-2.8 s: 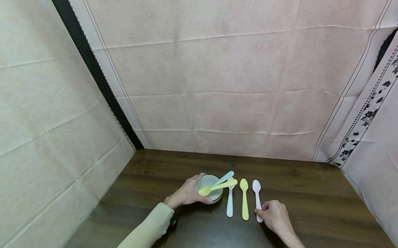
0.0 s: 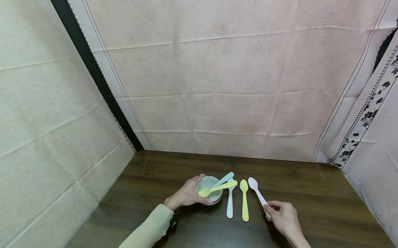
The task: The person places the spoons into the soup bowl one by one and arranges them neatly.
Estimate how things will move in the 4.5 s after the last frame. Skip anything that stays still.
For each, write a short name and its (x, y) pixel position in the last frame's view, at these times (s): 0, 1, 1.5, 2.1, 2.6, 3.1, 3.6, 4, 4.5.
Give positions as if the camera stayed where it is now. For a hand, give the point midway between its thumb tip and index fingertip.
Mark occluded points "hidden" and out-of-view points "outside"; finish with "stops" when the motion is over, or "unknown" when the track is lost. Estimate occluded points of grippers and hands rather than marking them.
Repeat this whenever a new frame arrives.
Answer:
pale pink plastic spoon: (260, 197) (262, 191) (261, 190) (256, 189) (250, 191) (240, 194) (232, 194) (229, 194) (225, 194)
right hand: (263, 206) (268, 198) (266, 197) (263, 195) (259, 196) (249, 197) (241, 197) (237, 195) (233, 195)

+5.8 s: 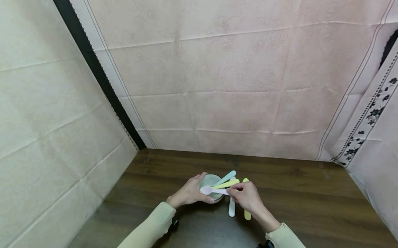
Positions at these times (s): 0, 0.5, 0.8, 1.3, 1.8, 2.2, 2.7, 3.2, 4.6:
right hand: (226, 192) (226, 190) (226, 190) (226, 191) (229, 192) (231, 185) (232, 185) (233, 189) (242, 199)

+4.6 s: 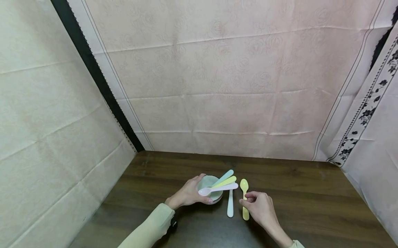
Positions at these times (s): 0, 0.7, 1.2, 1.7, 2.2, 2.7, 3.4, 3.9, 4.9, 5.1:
right hand: (241, 200) (242, 206) (243, 208) (242, 211) (242, 211) (242, 211) (241, 210) (241, 211) (243, 210) (244, 209)

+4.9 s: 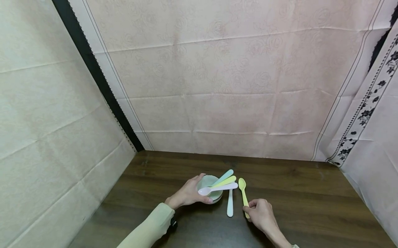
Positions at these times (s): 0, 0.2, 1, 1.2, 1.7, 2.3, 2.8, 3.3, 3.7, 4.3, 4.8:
yellow plastic spoon: (245, 198) (245, 198) (249, 195) (250, 194) (252, 193) (252, 190) (251, 189) (248, 188) (244, 190) (238, 192) (232, 192)
right hand: (243, 209) (244, 209) (248, 204) (250, 203) (252, 202) (253, 199) (253, 199) (251, 197) (248, 197) (243, 197) (238, 198)

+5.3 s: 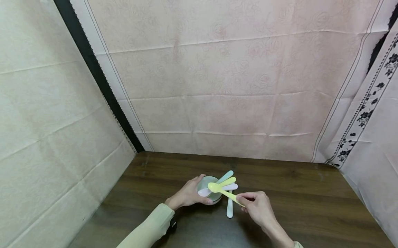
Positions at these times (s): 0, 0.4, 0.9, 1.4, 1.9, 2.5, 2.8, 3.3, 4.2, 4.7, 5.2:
yellow plastic spoon: (228, 194) (224, 194) (221, 194) stops
right hand: (235, 197) (231, 197) (228, 195) (226, 196) (225, 196) (228, 197) (229, 192) (230, 192) (231, 203) (231, 208) (230, 212)

